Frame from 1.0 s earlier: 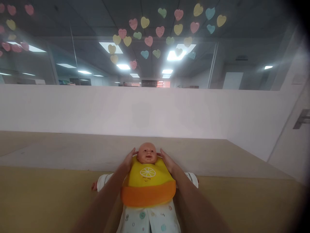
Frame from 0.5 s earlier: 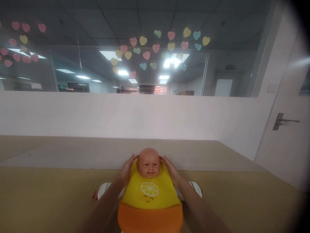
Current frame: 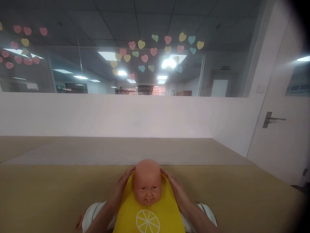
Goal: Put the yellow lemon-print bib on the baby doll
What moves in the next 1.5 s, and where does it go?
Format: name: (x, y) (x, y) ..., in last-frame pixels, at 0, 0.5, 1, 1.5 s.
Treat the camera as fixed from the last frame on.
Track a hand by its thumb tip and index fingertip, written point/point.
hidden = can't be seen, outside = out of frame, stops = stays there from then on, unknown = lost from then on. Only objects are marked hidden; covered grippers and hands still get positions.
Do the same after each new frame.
baby doll in white pajamas: (148, 197) (147, 210) (151, 212) (153, 210)
yellow lemon-print bib: (148, 219) (170, 222) (177, 226) (177, 225)
left hand: (130, 172)/(136, 170) (133, 185)/(137, 174) (133, 193)/(138, 179) (136, 202)/(139, 179)
right hand: (169, 174)/(160, 170) (170, 185)/(163, 180) (167, 184)/(164, 184) (148, 171)/(146, 168)

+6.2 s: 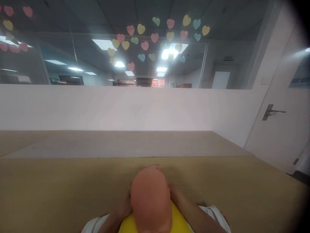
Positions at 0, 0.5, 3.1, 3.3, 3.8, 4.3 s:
baby doll in white pajamas: hidden (150, 203) (152, 196) stops
yellow lemon-print bib: hidden (175, 223) (151, 221) (150, 221) (146, 220) (147, 221)

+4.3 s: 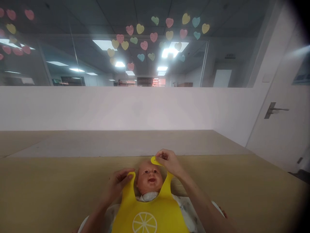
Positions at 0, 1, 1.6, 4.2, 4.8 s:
yellow lemon-print bib: (146, 217) (147, 218) (147, 221) hidden (148, 224)
left hand: (134, 174)/(135, 172) (136, 184)/(139, 170) (138, 184)/(142, 171) unknown
right hand: (156, 157)/(156, 158) (141, 186)/(139, 183) (141, 190)/(143, 192) unknown

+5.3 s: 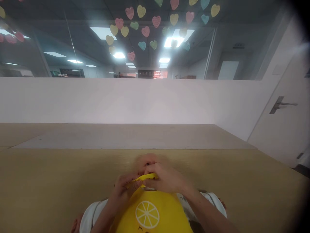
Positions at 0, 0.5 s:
left hand: (143, 180)/(143, 188) (142, 180)/(146, 182)

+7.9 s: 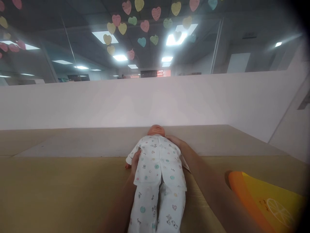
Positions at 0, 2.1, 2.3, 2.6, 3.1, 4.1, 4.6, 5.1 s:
baby doll in white pajamas: hidden (155, 176) (155, 176) (156, 178) (158, 180) (161, 185) stops

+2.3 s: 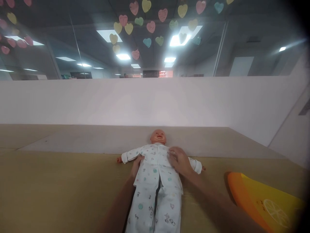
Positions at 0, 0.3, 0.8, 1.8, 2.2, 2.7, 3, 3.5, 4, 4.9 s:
baby doll in white pajamas: (157, 173) (158, 175) (161, 176) (163, 182) stops
left hand: (145, 156)/(144, 158) (146, 158)/(146, 158) (146, 172)/(147, 162) (145, 192)/(146, 186) (144, 191)/(142, 196) (142, 191)/(141, 191) (142, 192)/(143, 185) (142, 191)/(142, 184) (143, 189)/(144, 176) (144, 189)/(146, 177)
right hand: (172, 154)/(169, 152) (155, 231)/(154, 225) outside unknown

